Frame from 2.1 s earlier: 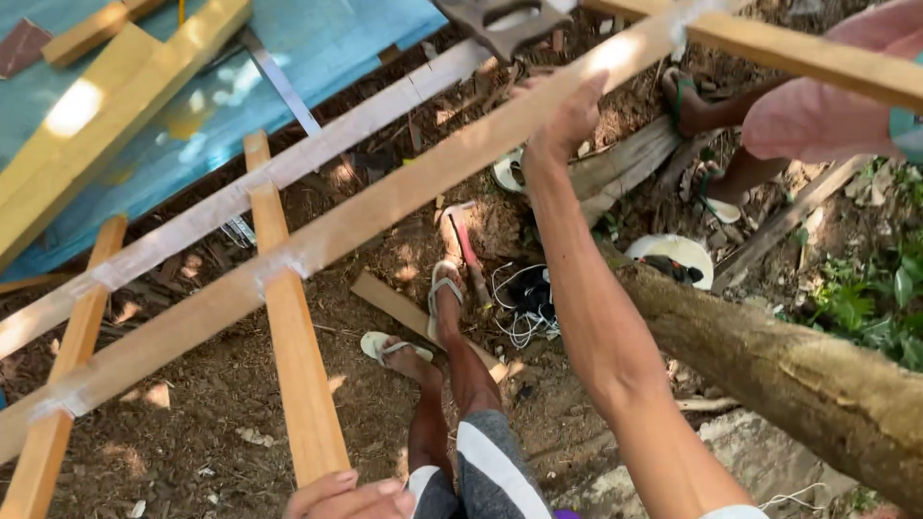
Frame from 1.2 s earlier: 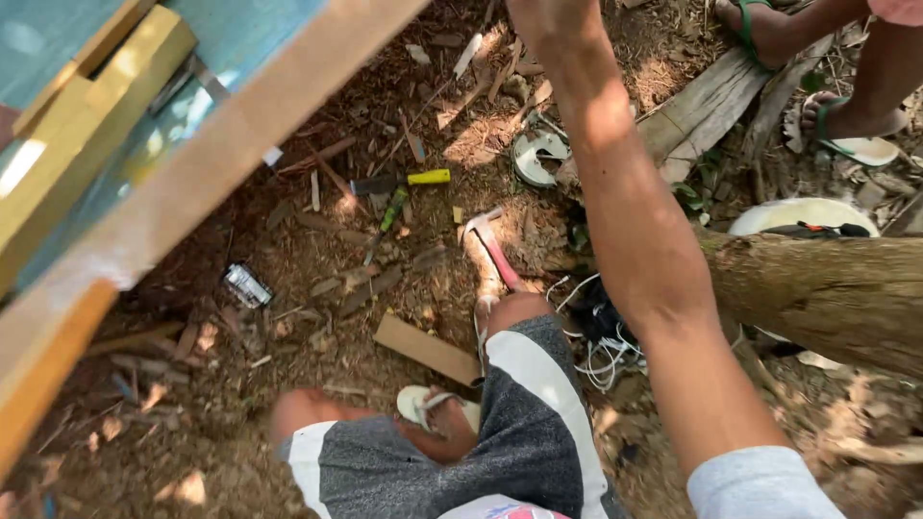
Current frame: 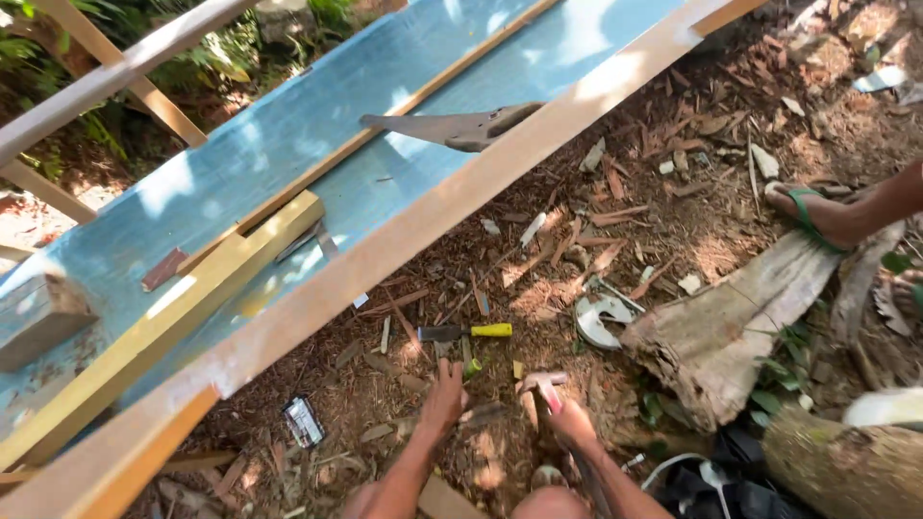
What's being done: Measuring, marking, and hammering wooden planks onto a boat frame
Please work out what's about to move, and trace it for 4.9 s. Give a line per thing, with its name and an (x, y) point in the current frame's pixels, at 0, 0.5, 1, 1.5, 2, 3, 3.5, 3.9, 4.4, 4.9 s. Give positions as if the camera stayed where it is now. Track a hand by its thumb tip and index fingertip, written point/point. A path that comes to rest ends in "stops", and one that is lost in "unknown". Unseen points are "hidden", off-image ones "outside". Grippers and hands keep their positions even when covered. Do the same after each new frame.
claw hammer with red handle: (565, 430) (630, 515) outside (734, 515) (660, 244) outside (547, 90) (594, 92) outside (548, 13)
chisel with green handle: (467, 371) outside (409, 416) (404, 201) (486, 130) (497, 152) (496, 155) (496, 155) (497, 117) (492, 132)
left hand: (458, 388)/(462, 376) outside outside (450, 237)/(465, 196) (534, 110)/(523, 128) (534, 140)/(530, 149) (545, 137)/(529, 160) (520, 149)/(523, 156) (536, 103)/(527, 107) (539, 109)/(530, 126)
right hand: (550, 418)/(555, 420) (580, 476)/(606, 501) outside outside (644, 354)/(701, 361) outside/(557, 31) (585, 131)/(554, 155) (583, 149)/(562, 176) (555, 68)/(562, 80) (533, 113)/(541, 126)

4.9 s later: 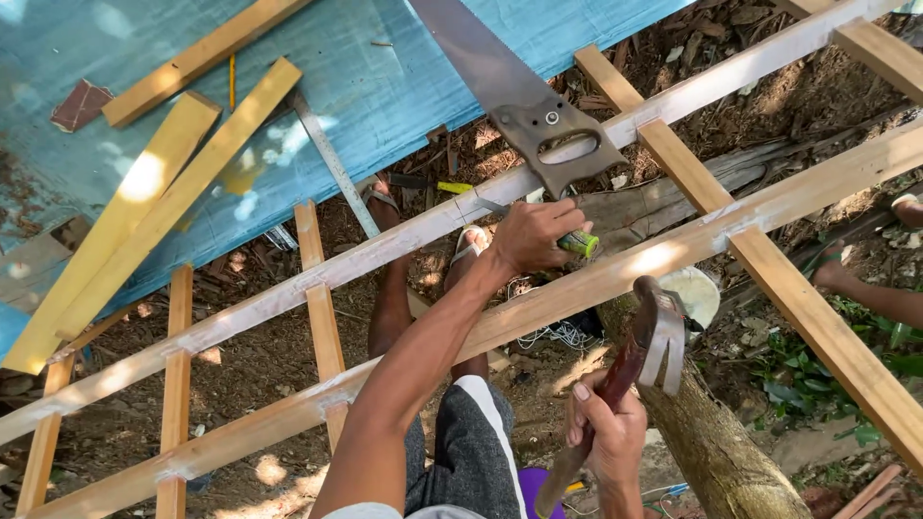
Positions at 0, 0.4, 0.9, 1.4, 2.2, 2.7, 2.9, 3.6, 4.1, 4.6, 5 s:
claw hammer with red handle: (617, 382) (653, 354) (573, 321) (612, 331) (569, 359) (613, 380) (609, 375) (791, 447) (712, 408) (674, 379) (617, 370)
chisel with green handle: (541, 226) (541, 217) (538, 214) (535, 225) (411, 182) (550, 236) (538, 232) (538, 237) (536, 230) (521, 237) (532, 234)
left hand: (586, 228)/(572, 233) (591, 222)/(578, 214) (582, 218)/(573, 212) (587, 229)/(566, 219) (434, 161)/(438, 175) (603, 239)/(588, 241) (577, 236)/(574, 241) (570, 244)/(568, 251) (578, 237)/(565, 241) (568, 227)/(562, 233) (577, 241)/(572, 247)
right hand: (580, 391)/(580, 402) (613, 335)/(604, 343) (584, 337)/(565, 363) (597, 336)/(582, 353) (550, 368)/(546, 380) (591, 387)/(575, 403) (584, 388)/(570, 401) (747, 447)/(714, 420) (643, 385)/(616, 387) (634, 384)/(607, 386) (601, 380)/(577, 390)

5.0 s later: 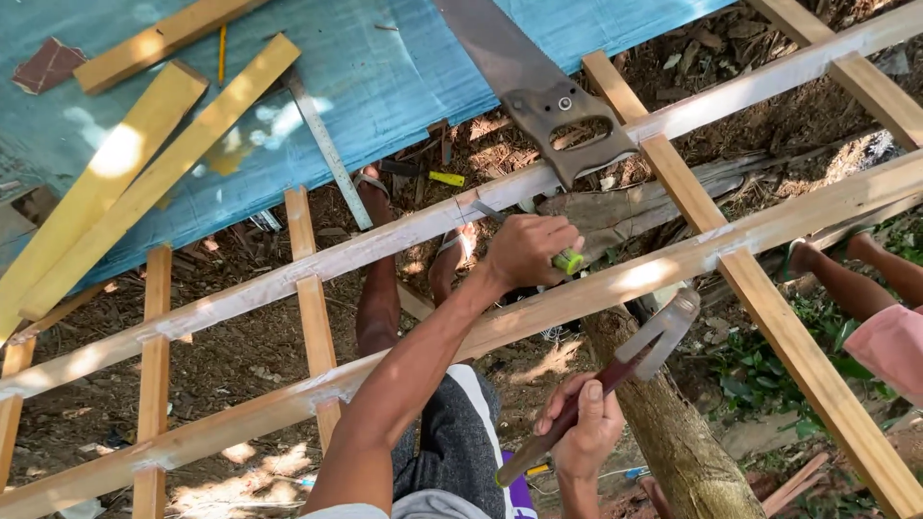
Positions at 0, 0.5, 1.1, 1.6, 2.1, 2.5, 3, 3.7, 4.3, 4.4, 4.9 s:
claw hammer with red handle: (609, 378) (727, 424) (546, 331) (629, 366) (678, 378) (570, 315) (555, 331) (615, 372) (684, 410) (632, 371) (551, 331)
chisel with green handle: (531, 236) (535, 226) (514, 218) (557, 238) (539, 228) (524, 217) (511, 221) (531, 245) (520, 238) (523, 235) (510, 231)
left hand: (575, 247)/(569, 252) (577, 226)/(565, 234) (553, 222)/(549, 225) (612, 237)/(598, 237) (597, 243)/(578, 230) (581, 211)/(572, 226) (529, 208)/(528, 227) (575, 259)/(565, 267) (560, 237)/(546, 253) (561, 239)/(547, 253) (555, 233)/(547, 248)
right hand: (593, 386)/(568, 394) (657, 406)/(624, 404) (538, 338)/(527, 361) (614, 374)/(584, 383) (661, 389)/(628, 392) (579, 327)/(560, 353) (543, 340)/(541, 367) (602, 379)/(575, 391) (616, 401)/(593, 406) (573, 372)/(559, 382) (535, 345)/(534, 358)

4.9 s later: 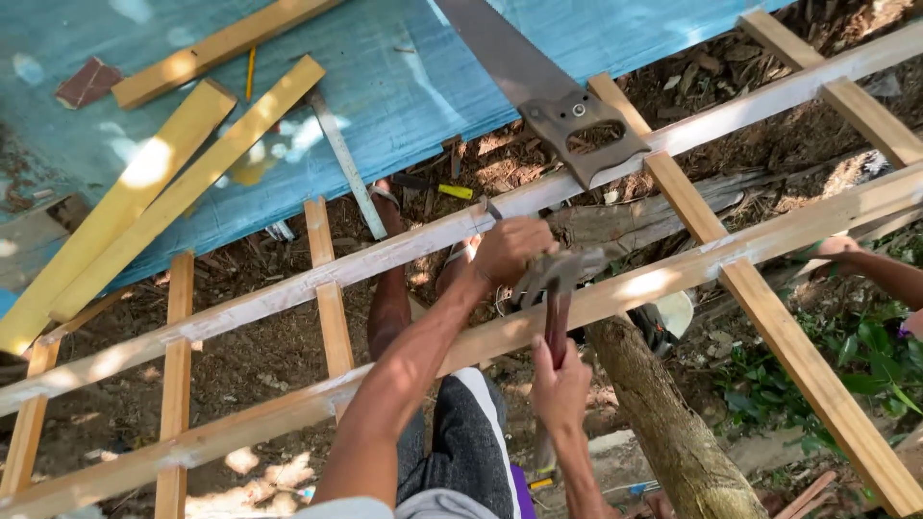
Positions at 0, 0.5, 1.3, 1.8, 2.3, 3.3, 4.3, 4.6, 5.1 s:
claw hammer with red handle: (555, 334) (620, 372) (729, 413) (673, 393) (578, 368) (649, 382) (568, 351) (609, 363) (677, 391)
chisel with green handle: (516, 238) (577, 256) (539, 232) (533, 235) (527, 241) (534, 240) (539, 250) (542, 245) (519, 248)
left hand: (558, 239)/(551, 254) (619, 250)/(606, 261) (580, 226)/(570, 237) (569, 229)/(559, 244) (557, 243)/(546, 252) (576, 242)/(569, 247) (582, 253)/(571, 259) (602, 256)/(578, 251) (558, 244)/(550, 259)
right hand: (541, 348)/(539, 361) (595, 376)/(574, 396) (670, 403)/(642, 404) (614, 372)/(588, 379) (569, 361)/(553, 374) (635, 384)/(612, 395) (551, 364)/(549, 388) (596, 367)/(580, 386) (625, 392)/(600, 400)

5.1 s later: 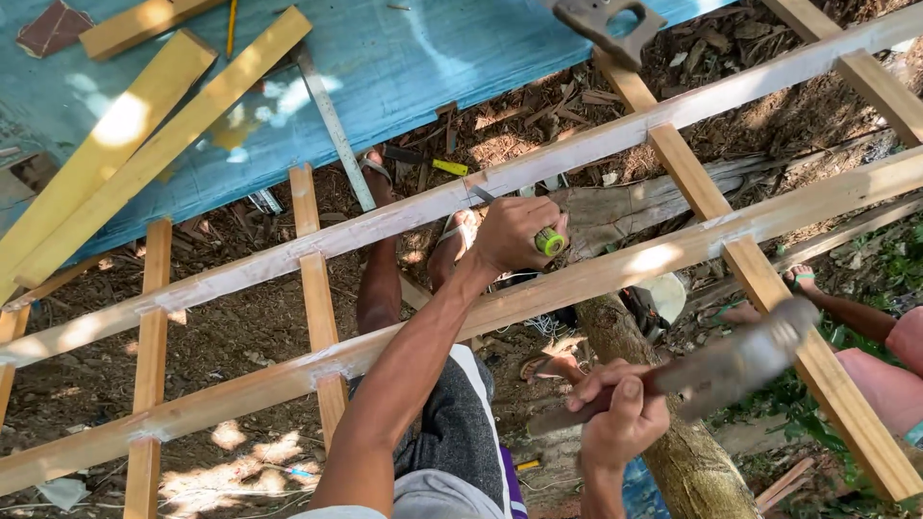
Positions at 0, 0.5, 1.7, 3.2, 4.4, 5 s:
claw hammer with red handle: (678, 375) (644, 360) (639, 355) (586, 349) (590, 344) (587, 361)
left hand: (561, 219)/(551, 235) (549, 239)/(539, 244) (556, 241)/(542, 246) (554, 247)/(542, 253) (567, 255)/(553, 262) (546, 235)/(534, 246)
right hand: (624, 374)/(597, 382) (593, 358)/(570, 374) (598, 377)/(589, 383) (564, 368)/(562, 381) (568, 355)/(564, 369) (555, 370)/(555, 360)

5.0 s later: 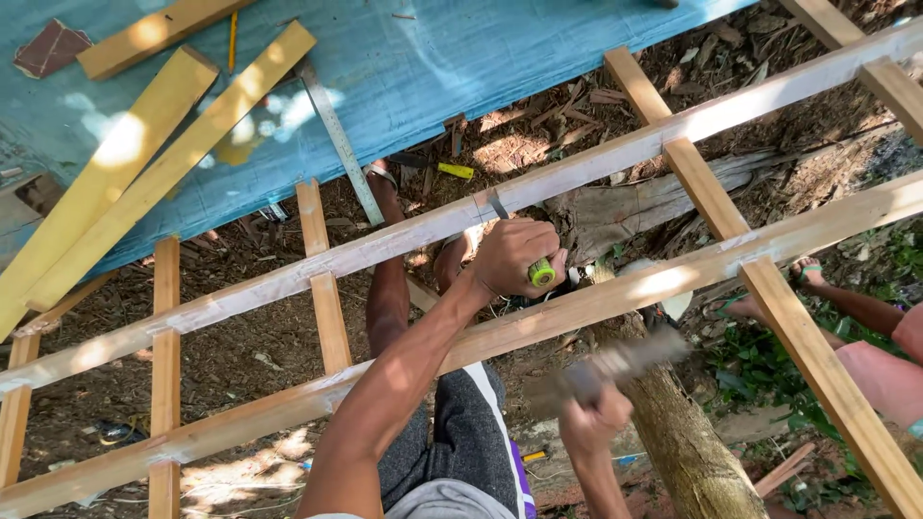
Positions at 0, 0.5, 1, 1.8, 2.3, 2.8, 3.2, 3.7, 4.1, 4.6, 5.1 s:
claw hammer with red handle: (598, 378) (593, 356) (559, 341) (591, 377) (585, 374) (597, 330) (512, 152) (474, 85) (454, 84) stops
chisel with green handle: (522, 242) (531, 251) (508, 244) (520, 269) (528, 260) (471, 188) (430, 167) (322, 117) (285, 94) stops
left hand: (557, 255)/(545, 265) (572, 258)/(554, 279) (550, 254)/(534, 264) (571, 290)/(541, 296) (571, 271)/(542, 275) (497, 201)/(488, 189) (448, 170)/(427, 157) (335, 137)/(336, 108) (382, 183)/(368, 151) (558, 363)/(568, 327) (325, 213)/(287, 172)
right hand: (567, 386)/(567, 377) (567, 372)/(571, 388) (541, 359)/(554, 375) (558, 394)/(556, 412) (558, 389)/(559, 395) (572, 341)/(578, 325) (490, 173)/(515, 137) (475, 100)/(478, 71) (535, 40)/(519, 44) (501, 61)/(491, 80) (451, 156)/(463, 154)

